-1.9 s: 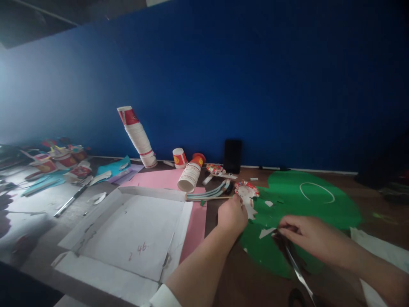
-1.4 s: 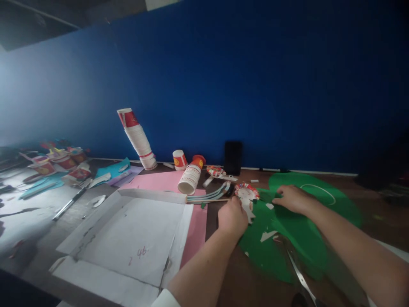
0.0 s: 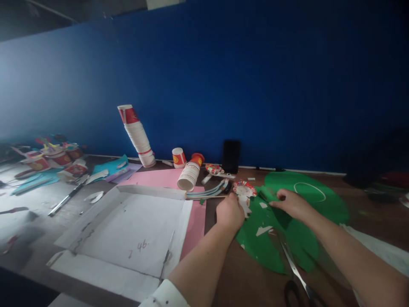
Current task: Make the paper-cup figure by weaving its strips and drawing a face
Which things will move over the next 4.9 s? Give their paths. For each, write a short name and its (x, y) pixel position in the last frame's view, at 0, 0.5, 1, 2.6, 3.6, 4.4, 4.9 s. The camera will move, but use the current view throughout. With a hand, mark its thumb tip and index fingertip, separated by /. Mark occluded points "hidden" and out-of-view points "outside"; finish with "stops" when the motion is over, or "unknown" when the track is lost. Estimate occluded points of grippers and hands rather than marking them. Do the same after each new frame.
green paper sheet: (292, 216) (294, 207) (288, 211) (289, 205) stops
left hand: (237, 202)/(237, 200) (239, 204)/(238, 202) (239, 204)/(238, 202) (264, 221)/(258, 221) (260, 219)/(262, 200) (261, 217)/(263, 202) (257, 215)/(255, 218)
right hand: (270, 201)/(279, 201) (275, 214)/(274, 211) (276, 175)/(277, 174) (225, 187)/(224, 190) (208, 189)/(207, 182) (214, 184)/(207, 178) (233, 259)/(216, 249)

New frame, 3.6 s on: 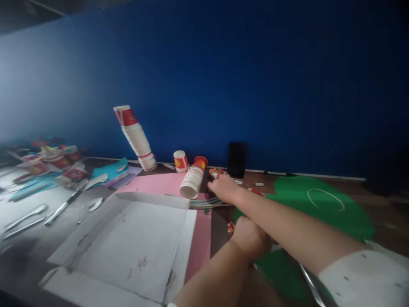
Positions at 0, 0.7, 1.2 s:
left hand: (272, 231)/(274, 209) (274, 230)/(275, 212) (269, 228)/(266, 229)
right hand: (213, 195)/(212, 188) (220, 191)/(212, 184) (249, 292)/(227, 279)

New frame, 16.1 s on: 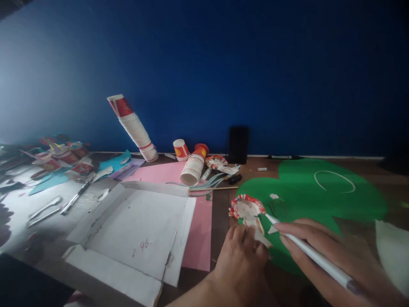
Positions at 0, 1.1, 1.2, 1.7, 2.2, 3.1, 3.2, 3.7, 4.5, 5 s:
white marker pen: (311, 252) (294, 239) (294, 239) (291, 242) (289, 240) (285, 239) (285, 238) (289, 240) (323, 212) (327, 209)
left hand: (267, 260)/(260, 248) (259, 251)/(256, 220) (259, 251)/(256, 221) (258, 251)/(256, 222) (251, 253)/(252, 227) (259, 256)/(252, 241) (260, 258)/(252, 242) (258, 255)/(250, 228) (260, 255)/(251, 233) (256, 253)/(252, 232)
right hand: (285, 245)/(276, 227) (279, 236)/(273, 224) (279, 236)/(273, 225) (277, 238)/(270, 227) (274, 238)/(269, 231) (271, 236)/(265, 229) (270, 237)/(265, 229) (274, 241)/(266, 228) (305, 206)/(300, 194) (311, 202)/(306, 189)

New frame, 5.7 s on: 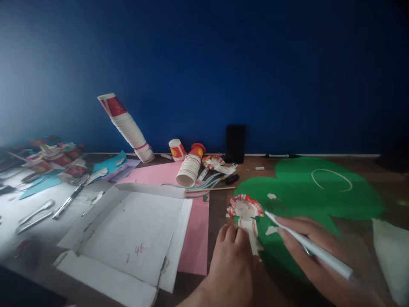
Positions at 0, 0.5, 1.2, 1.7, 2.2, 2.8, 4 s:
white marker pen: (308, 245) (272, 236) (267, 239) stops
left hand: (254, 255)/(250, 239) (255, 256)/(248, 236) (257, 258)/(251, 236) (257, 257)/(250, 237) (258, 260)/(252, 238) (258, 259)/(252, 239) (258, 263)/(252, 240)
right hand: (284, 234)/(275, 224) (257, 231)/(253, 224) (255, 235)/(250, 229) stops

